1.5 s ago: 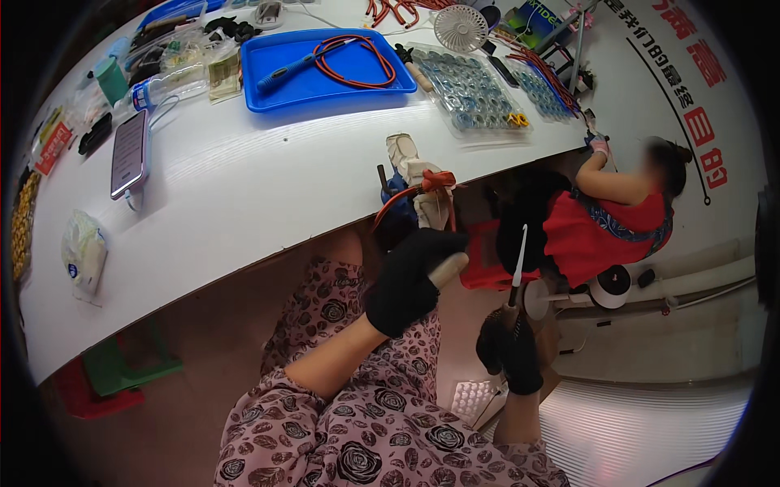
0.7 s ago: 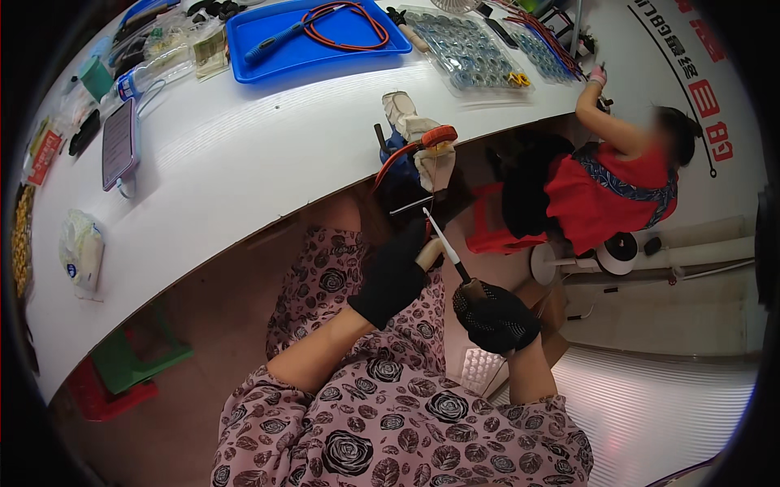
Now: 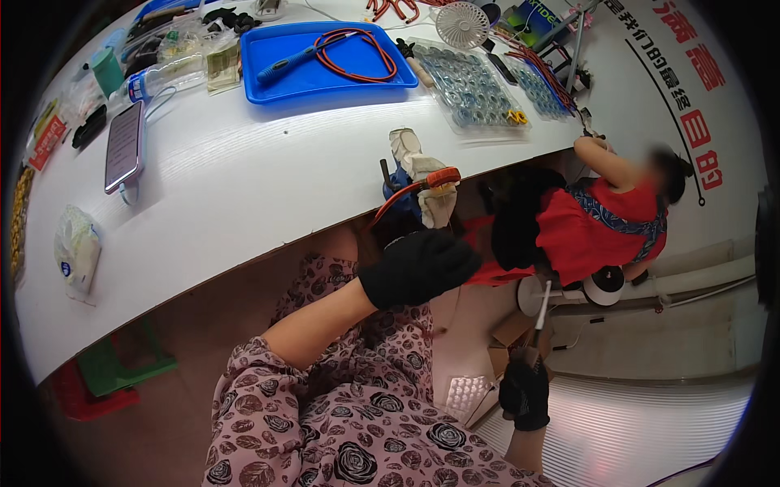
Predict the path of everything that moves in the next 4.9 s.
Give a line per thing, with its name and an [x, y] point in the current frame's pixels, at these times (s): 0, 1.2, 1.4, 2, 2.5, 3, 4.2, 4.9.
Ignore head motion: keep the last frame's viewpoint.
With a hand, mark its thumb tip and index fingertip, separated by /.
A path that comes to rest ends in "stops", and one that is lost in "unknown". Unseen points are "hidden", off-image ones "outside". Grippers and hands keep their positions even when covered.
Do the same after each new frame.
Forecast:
hook tool with white tip and brown handle: [536, 335] [478, 229] [478, 260] [465, 220] [484, 346] [556, 300] [474, 285] [496, 267]
copper wire with red sleeve: [456, 292] [397, 79] [382, 79] [385, 78] [459, 253] [489, 209] [390, 103] [330, 80]
left hand: [445, 271]/[476, 259] [423, 82]/[419, 94] [415, 77]/[415, 88] [420, 83]/[417, 91] [430, 213]/[452, 183] [447, 258]/[461, 237] [409, 121]/[406, 108] [380, 98]/[386, 93]
right hand: [521, 360]/[519, 367] [476, 258]/[479, 241] [475, 290]/[483, 267] [472, 253]/[473, 236] [473, 378]/[479, 359] [525, 316]/[540, 308] [466, 320]/[476, 302] [489, 298]/[494, 288]

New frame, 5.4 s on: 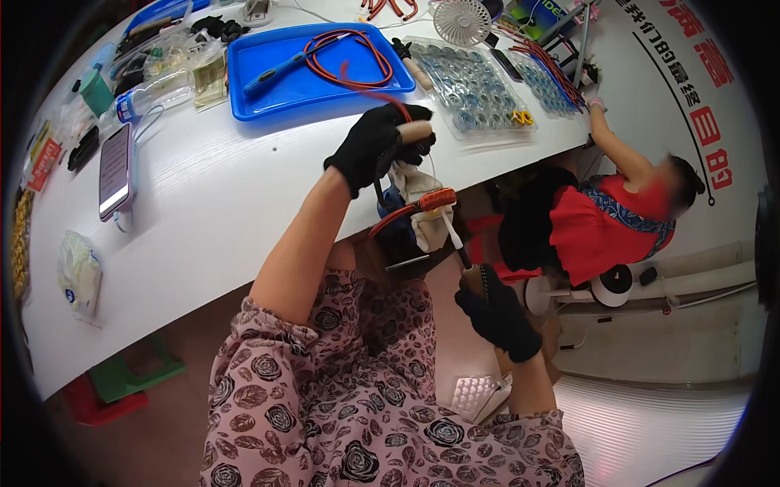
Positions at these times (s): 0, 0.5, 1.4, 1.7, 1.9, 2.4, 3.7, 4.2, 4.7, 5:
hook tool with white tip and brown handle: [464, 257] [493, 357] [463, 244] [458, 319] [462, 321] [449, 340] [464, 267] [453, 264] [533, 362] [486, 294]
copper wire with red sleeve: [388, 99] [456, 298] [369, 119] [432, 227] [436, 228] [430, 273] [342, 49] [354, 94] [535, 335] [319, 53]
left hand: [428, 127]/[430, 120] [441, 274]/[467, 257] [434, 135]/[434, 130] [390, 175]/[383, 142] [431, 259]/[430, 240] [430, 280]/[424, 271] [386, 49]/[396, 58] [395, 93]/[404, 101] [455, 271]/[479, 252] [364, 74]/[364, 62]
right hand: [463, 305]/[469, 280] [486, 386]/[488, 377] [458, 274]/[460, 263] [455, 345]/[449, 341] [463, 362]/[457, 352] [465, 355]/[463, 352] [457, 301]/[461, 294] [446, 309]/[458, 284] [507, 386]/[516, 377] [474, 328]/[478, 315]

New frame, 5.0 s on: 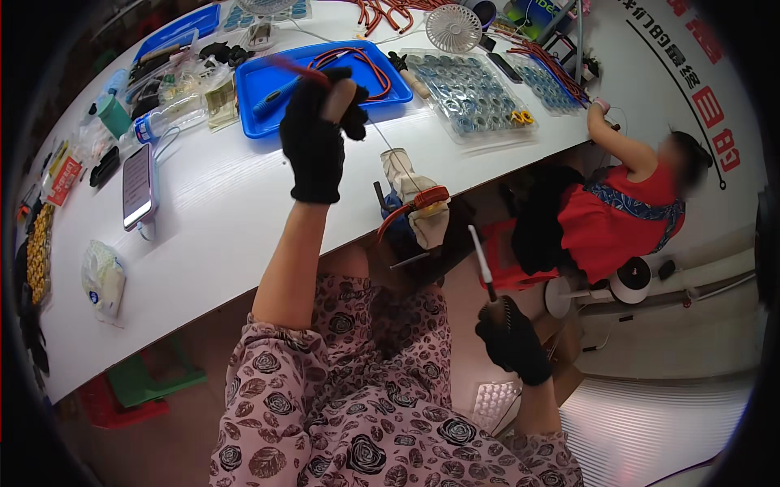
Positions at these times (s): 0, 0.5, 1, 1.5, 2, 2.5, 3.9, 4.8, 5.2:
hook tool with white tip and brown handle: [491, 290] [460, 257] [529, 340] [474, 277] [461, 285] [553, 307] [545, 344] [463, 314] [552, 324]
copper wire with red sleeve: [311, 74] [381, 97] [564, 288] [367, 79] [416, 149] [459, 250] [443, 231] [405, 171] [516, 308]
left hand: [351, 89]/[352, 79] [404, 115]/[405, 112] [453, 265]/[478, 245] [390, 90]/[391, 89] [408, 149]/[400, 113] [424, 215]/[442, 188] [451, 268]/[475, 243] [389, 141]/[381, 119] [440, 237]/[462, 219]
right hand: [481, 324]/[485, 312] [459, 300]/[460, 278] [505, 369]/[518, 355] [471, 313]/[471, 303] [457, 326]/[462, 302] [519, 330]/[531, 321] [518, 363]/[522, 357] [463, 352]/[464, 348] [506, 345]/[517, 338]

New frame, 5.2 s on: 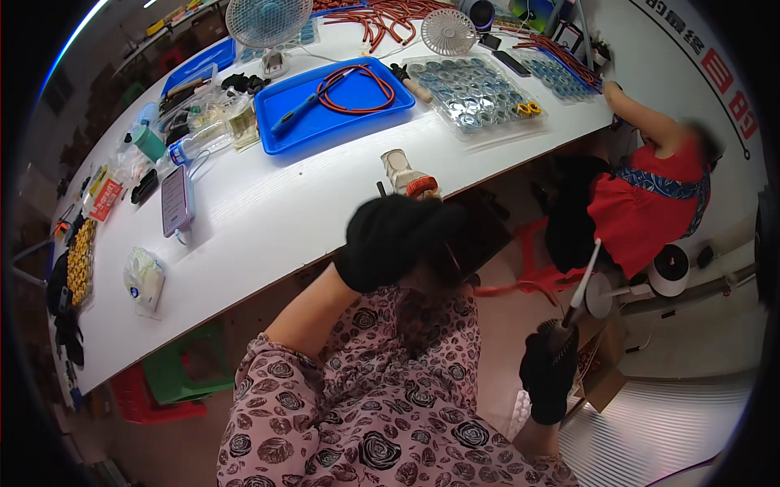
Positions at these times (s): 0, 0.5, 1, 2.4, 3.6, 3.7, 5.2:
hook tool with white tip and brown handle: [569, 314] [445, 224] [505, 362] [501, 344] [478, 314] [492, 356] [488, 402]
copper wire with red sleeve: [509, 290] [390, 107] [507, 334] [493, 271] [452, 231] hidden [463, 264]
left hand: [427, 223]/[444, 202] [400, 124]/[402, 123] [436, 255]/[461, 224] [440, 260]/[470, 237] [359, 175]/[341, 144] [398, 216]/[400, 191] [419, 244]/[433, 221]
right hand: [521, 338]/[533, 330] [446, 260]/[446, 249] [497, 390]/[497, 381] [495, 374]/[499, 360] [488, 345]/[482, 346] [508, 378]/[505, 383] [500, 407]/[497, 400]

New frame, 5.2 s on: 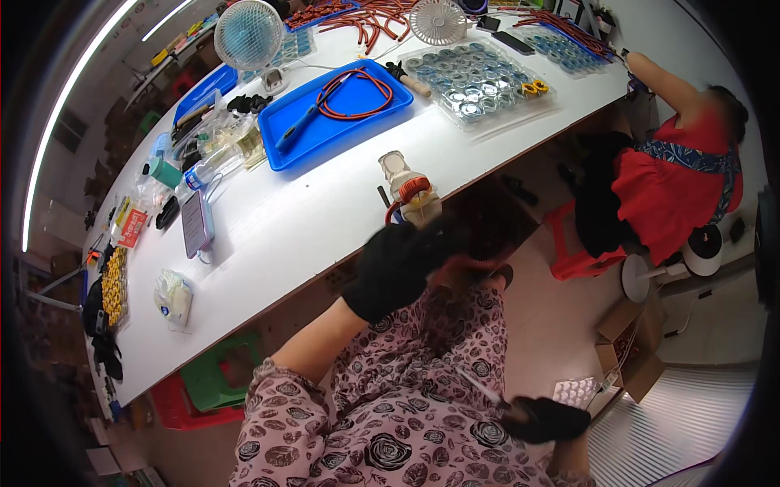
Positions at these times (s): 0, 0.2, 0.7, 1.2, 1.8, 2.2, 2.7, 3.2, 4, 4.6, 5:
hook tool with white tip and brown handle: [502, 405] [581, 350] [476, 275] [443, 269] [443, 240] [442, 239] [517, 359] [480, 265] [497, 334] [468, 271] [440, 235]
copper wire with red sleeve: [469, 264] [433, 224] [332, 122] [387, 125] [399, 102] [384, 131] [491, 259] [369, 66] [455, 252] [383, 76] [385, 122]
left hand: [422, 246]/[434, 223] [439, 221]/[464, 204] [388, 104]/[386, 89] [397, 140]/[400, 134] [396, 111]/[392, 105] [394, 146]/[395, 134] [432, 251]/[459, 232] [373, 87]/[369, 80] [406, 214]/[412, 184] [390, 100]/[388, 95] [385, 143]/[385, 140]
right hand: [513, 410]/[512, 402] [560, 374]/[559, 372] [476, 315]/[475, 307] [448, 303]/[452, 305] [441, 278]/[446, 282] [446, 280]/[449, 283] [514, 388]/[516, 371] [474, 311]/[473, 299] [495, 364]/[492, 362] [470, 306]/[466, 288] [439, 271]/[438, 271]

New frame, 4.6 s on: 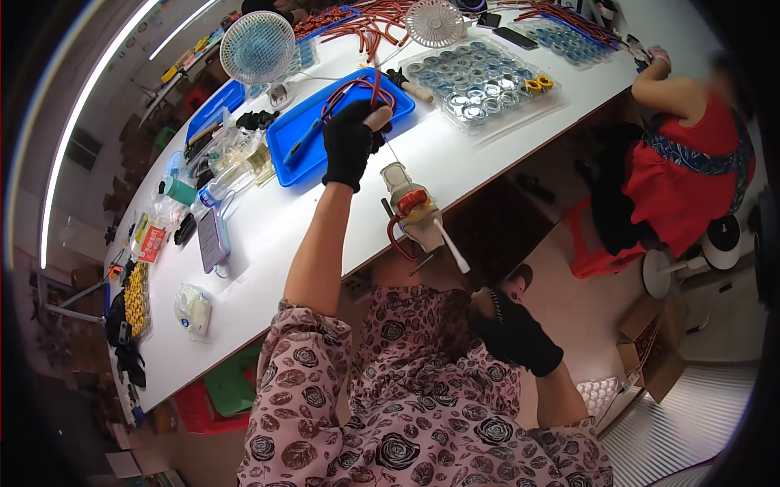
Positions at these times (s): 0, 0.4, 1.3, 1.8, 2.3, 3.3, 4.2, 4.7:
hook tool with white tip and brown handle: [472, 281] [441, 247] [466, 273] [440, 253] [562, 357] [460, 332] [599, 332] [452, 287]
copper wire with red sleeve: [377, 89] [387, 132] [386, 91] [380, 150] [392, 189] [424, 292] [498, 361] [367, 84]
left hand: [386, 112]/[384, 107] [388, 154]/[388, 150] [390, 120]/[392, 116] [387, 163]/[388, 150] [447, 254]/[464, 239] [438, 305]/[424, 299] [462, 243]/[506, 219] [376, 90]/[374, 98]
right hand: [474, 316]/[471, 298] [440, 283]/[441, 282] [464, 313]/[468, 298] [443, 294]/[444, 296] [547, 396]/[546, 385] [458, 369]/[468, 344] [578, 354]/[564, 359] [452, 321]/[453, 322]

